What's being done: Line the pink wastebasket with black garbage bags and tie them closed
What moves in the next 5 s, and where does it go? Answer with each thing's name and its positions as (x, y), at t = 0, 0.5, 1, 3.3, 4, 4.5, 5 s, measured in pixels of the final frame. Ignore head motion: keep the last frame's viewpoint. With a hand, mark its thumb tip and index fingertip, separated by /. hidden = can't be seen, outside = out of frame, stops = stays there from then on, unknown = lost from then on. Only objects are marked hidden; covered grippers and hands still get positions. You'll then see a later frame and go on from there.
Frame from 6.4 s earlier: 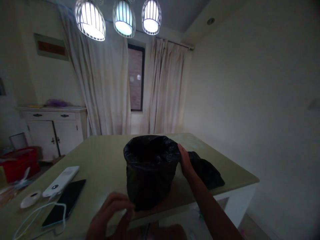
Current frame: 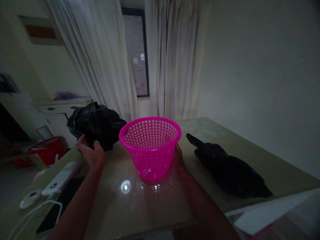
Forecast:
pink plastic wastebasket: (151, 151) (151, 150) (151, 148) (144, 152) (148, 167) stops
black garbage bag: (95, 125) (96, 143) stops
black garbage bag: (230, 171) (230, 171) (230, 171) (230, 171) (195, 141) (163, 113) (143, 145)
left hand: (99, 141)/(85, 135) (104, 151)/(88, 145) (124, 151)/(133, 145) (128, 149)/(136, 147) (121, 150)/(137, 153) (120, 150)/(134, 149) (146, 136)/(142, 134)

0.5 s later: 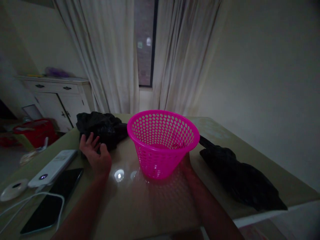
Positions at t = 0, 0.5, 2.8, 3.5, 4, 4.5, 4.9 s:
pink plastic wastebasket: (160, 147) (160, 146) (154, 149) (158, 167) stops
black garbage bag: (240, 178) (240, 178) (240, 178) (215, 145) (188, 108) (170, 148) (163, 138)
left hand: (105, 143)/(87, 134) (129, 146)/(137, 140) (133, 144)/(141, 142) (125, 143)/(141, 148) (123, 143)/(137, 143) (168, 135)/(161, 131) (156, 122)/(157, 118)

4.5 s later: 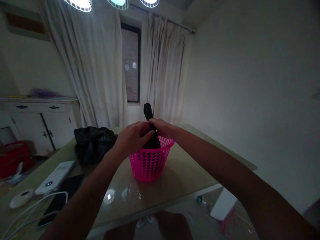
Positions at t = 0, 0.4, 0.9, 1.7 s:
left hand: (151, 132)/(147, 131) (144, 127)/(144, 125) (147, 131)/(145, 131) (136, 125)/(137, 126)
right hand: (145, 124)/(145, 126) (151, 138)/(152, 132) (157, 131)/(154, 128) (148, 141)/(154, 142)

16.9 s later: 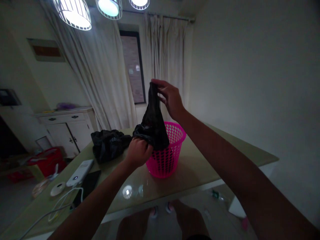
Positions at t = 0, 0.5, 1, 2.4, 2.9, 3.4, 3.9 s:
black garbage bag: (154, 128) (158, 121) (159, 124) (162, 130) (157, 135) (163, 136) (155, 135)
left hand: (150, 143)/(147, 152) (136, 111)/(136, 103) (131, 117)/(132, 119) (139, 115)/(144, 121) (160, 121)/(159, 118) (154, 130)/(163, 118) (152, 116)/(154, 123)
right hand: (159, 84)/(151, 81) (202, 102)/(202, 97) (204, 109)/(199, 105) (182, 115)/(176, 105) (146, 133)/(148, 132) (153, 126)/(156, 124) (155, 132)/(153, 130)

